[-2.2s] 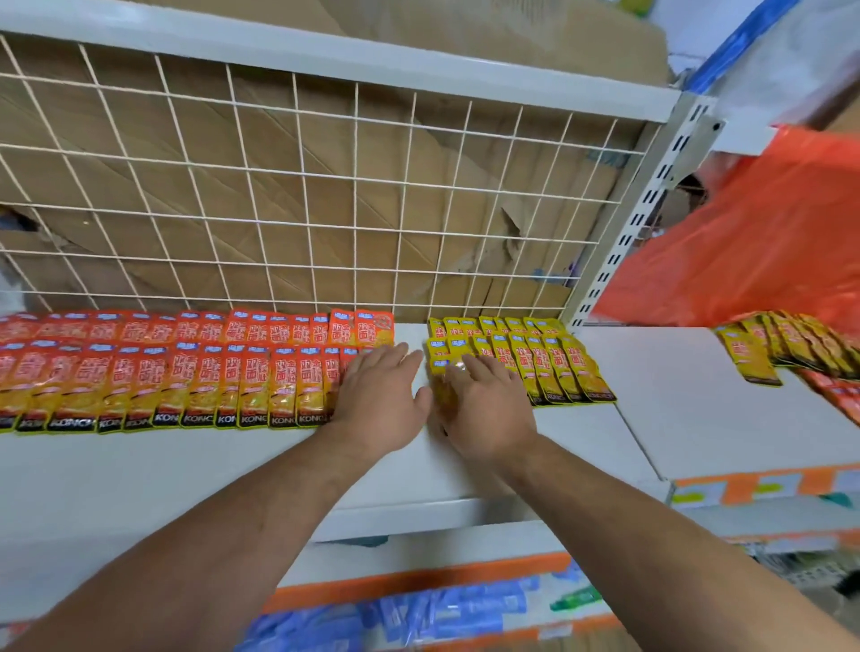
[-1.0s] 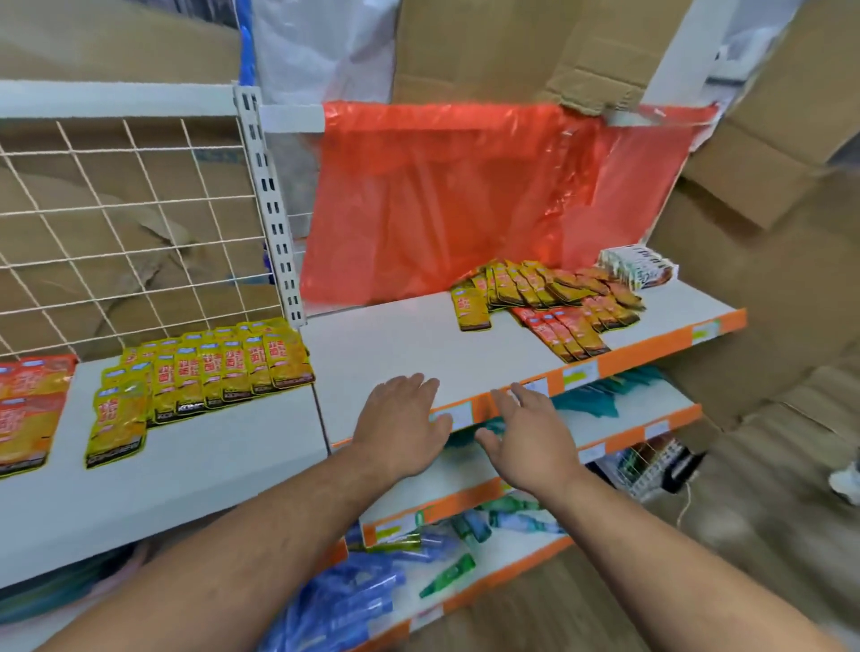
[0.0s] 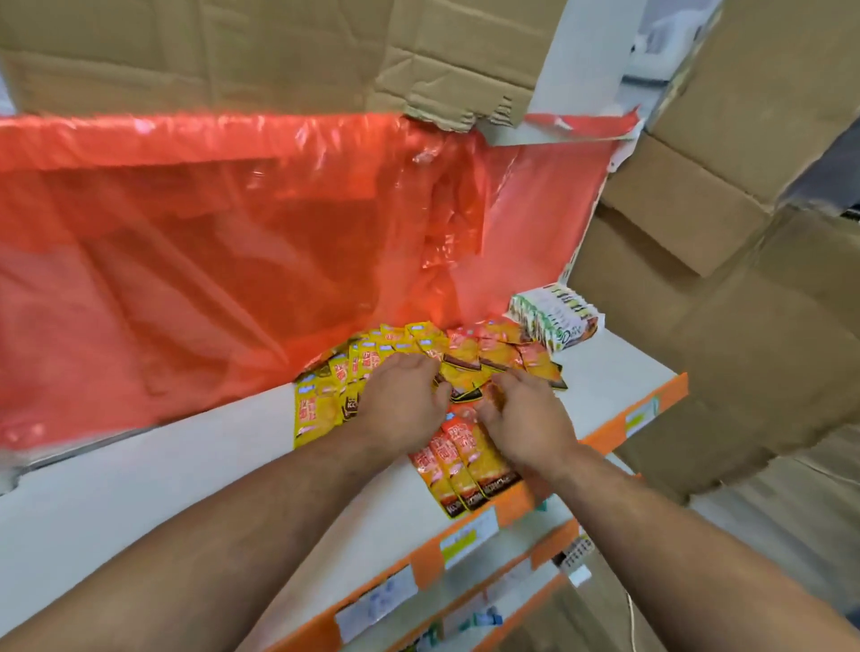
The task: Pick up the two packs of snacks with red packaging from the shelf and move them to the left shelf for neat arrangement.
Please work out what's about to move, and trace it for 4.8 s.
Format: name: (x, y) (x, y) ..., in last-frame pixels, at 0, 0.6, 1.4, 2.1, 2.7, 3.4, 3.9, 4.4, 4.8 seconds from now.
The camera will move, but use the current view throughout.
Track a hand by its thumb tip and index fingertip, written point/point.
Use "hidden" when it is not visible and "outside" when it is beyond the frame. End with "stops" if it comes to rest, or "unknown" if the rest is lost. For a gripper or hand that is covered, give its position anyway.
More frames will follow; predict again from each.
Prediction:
first pair of red snack packs: (473, 350) (485, 345) (488, 362) (471, 338) (285, 485) outside hidden hidden hidden
left hand: (445, 383)/(431, 378) (475, 355)/(455, 362) (464, 368)/(444, 349) (442, 352)/(435, 338) (264, 512)/(259, 492) outside unknown
right hand: (478, 405)/(495, 383) (494, 355)/(496, 366) (490, 376)/(501, 351) (474, 344)/(495, 346) (308, 467)/(354, 456) outside unknown

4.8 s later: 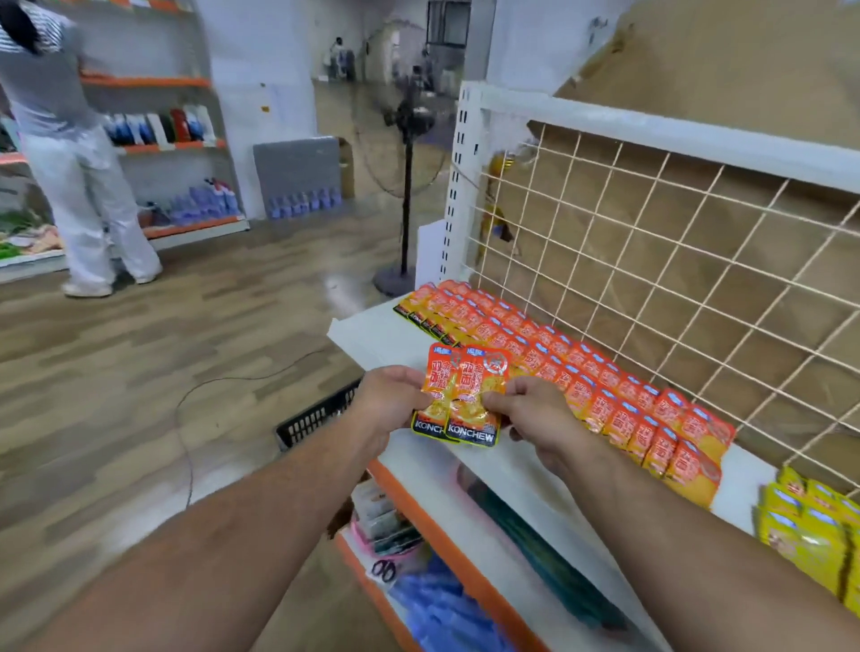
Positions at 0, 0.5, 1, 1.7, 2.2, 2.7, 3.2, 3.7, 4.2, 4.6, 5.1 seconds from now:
first pair of red snack packs: (460, 394) (423, 350) (424, 326) (415, 328) (411, 320) (410, 320) (415, 320) (403, 317) stops
left hand: (427, 402)/(428, 390) (389, 349)/(389, 338) (395, 316)/(394, 307) (389, 305)/(386, 307) (392, 296)/(391, 291) (389, 296)/(395, 289) (400, 299)/(419, 288) (448, 362)/(476, 345) (564, 533)/(604, 497) outside outside
right hand: (481, 400)/(511, 402) (436, 352)/(453, 352) (434, 325)/(444, 327) (418, 325)/(424, 330) (419, 317)/(414, 323) (417, 318)/(418, 330) (415, 312)/(431, 322) (459, 390)/(507, 379) (598, 585)/(687, 587) outside unknown

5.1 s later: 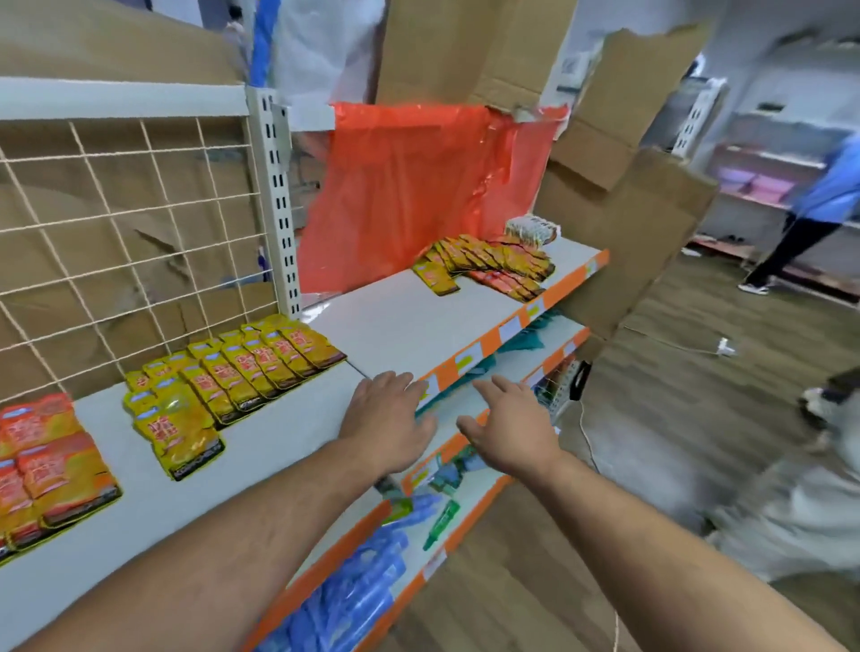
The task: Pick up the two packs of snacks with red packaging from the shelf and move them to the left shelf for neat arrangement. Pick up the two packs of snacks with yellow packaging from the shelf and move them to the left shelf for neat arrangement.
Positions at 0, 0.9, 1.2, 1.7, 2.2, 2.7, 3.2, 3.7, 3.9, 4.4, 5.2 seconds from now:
second pair of red snack packs: (508, 284) (508, 284) (508, 284) (519, 286) (499, 291) (501, 291) (500, 285) (472, 292) (457, 307) (382, 399) (49, 593)
left hand: (430, 412)/(423, 381) (553, 308)/(537, 296) (551, 296)/(532, 290) (522, 282)/(504, 286) (508, 295)/(490, 288) (513, 294)/(502, 290) (500, 291)/(505, 285) (485, 308)/(489, 302) (473, 325)/(479, 318) (409, 442)/(420, 432) outside
right hand: (457, 416)/(477, 375) (570, 314)/(573, 292) (565, 299)/(564, 283) (537, 275)/(539, 280) (514, 286)/(523, 285) (520, 288)/(526, 287) (520, 283)/(540, 277) (506, 282)/(515, 282) (494, 296)/(511, 293) (434, 388)/(455, 377) (138, 546)/(179, 496)

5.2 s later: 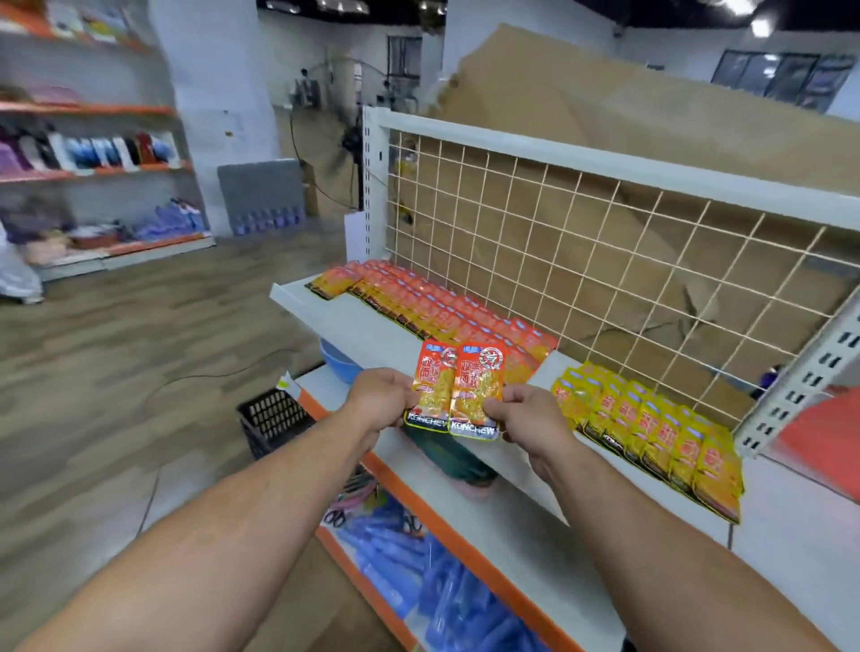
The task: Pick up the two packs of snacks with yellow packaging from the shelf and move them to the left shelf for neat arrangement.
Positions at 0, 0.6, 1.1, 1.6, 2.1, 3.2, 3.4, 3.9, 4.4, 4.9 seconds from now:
second pair of red snack packs: (456, 389) (406, 318) (370, 295) (362, 297) (357, 296) (363, 298) (350, 294) stops
left hand: (415, 397)/(415, 392) (376, 321)/(377, 316) (342, 292)/(339, 284) (329, 284)/(331, 284) (331, 272)/(328, 267) (351, 281)/(365, 268) (369, 297)/(385, 282) (429, 351)/(451, 333) (558, 478)/(584, 449) (779, 592)/(814, 567)
right hand: (480, 404)/(509, 406) (426, 324)/(445, 320) (379, 300)/(388, 297) (362, 294)/(366, 291) (354, 296)/(358, 297) (359, 290)/(381, 284) (375, 306)/(403, 293) (437, 365)/(471, 352) (572, 495)/(628, 489) (783, 619)/outside

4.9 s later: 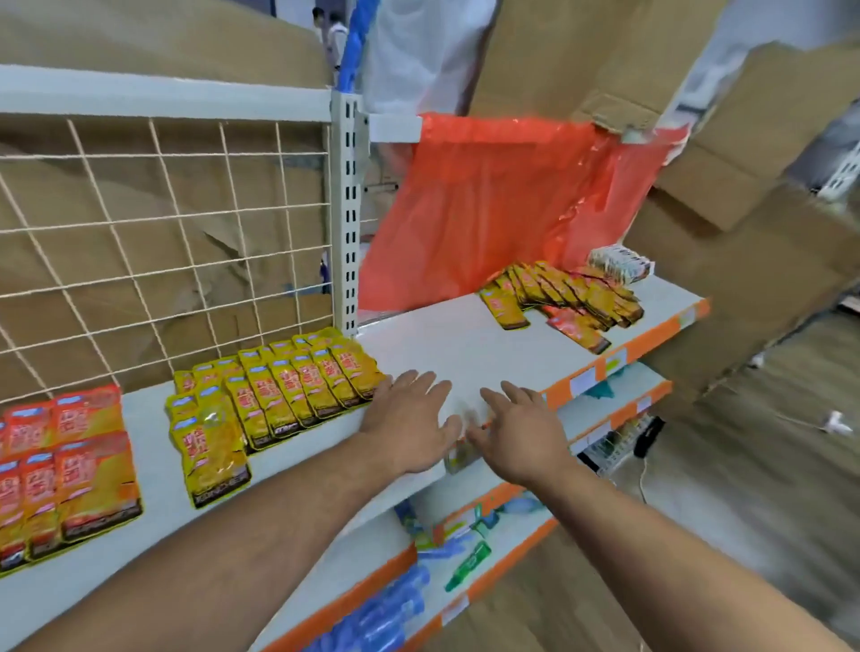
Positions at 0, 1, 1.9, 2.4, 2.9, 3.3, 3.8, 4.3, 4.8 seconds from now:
first pair of yellow snack packs: hidden (608, 284) (602, 290) (599, 290) (554, 314) (505, 386) (436, 431) (313, 437) (268, 428)
left hand: (457, 413)/(448, 378) (586, 310)/(566, 305) (581, 290)/(580, 297) (575, 301)/(578, 293) (534, 329)/(532, 320) (477, 412)/(476, 403) (404, 460)/(405, 454) (276, 466)/(268, 467) (215, 453)/(214, 452)
right hand: (466, 423)/(485, 387) (590, 321)/(594, 307) (601, 297)/(615, 293) (592, 297)/(609, 293) (552, 315)/(569, 317) (514, 384)/(518, 378) (450, 423)/(462, 419) (331, 420)/(355, 405) (292, 414)/(326, 398)

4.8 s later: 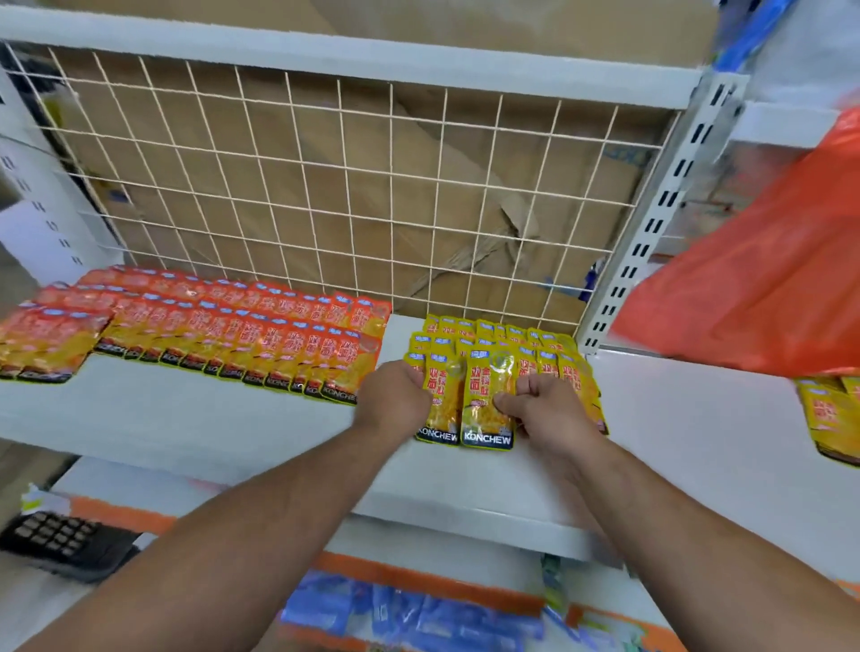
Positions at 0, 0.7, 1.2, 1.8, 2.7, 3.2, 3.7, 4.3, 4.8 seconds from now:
first pair of yellow snack packs: (468, 399) (473, 401) (464, 399) (459, 399) (433, 385) (433, 385) (433, 385) (433, 385) hidden
left hand: (422, 395)/(421, 393) (429, 388)/(416, 377) (423, 379)/(416, 365) (441, 398)/(435, 372) (756, 560)/(742, 491) outside outside outside outside
right hand: (493, 399)/(529, 403) (478, 399)/(506, 401) (472, 390)/(490, 389) (483, 383)/(492, 380) (782, 589)/(829, 537) outside outside outside outside

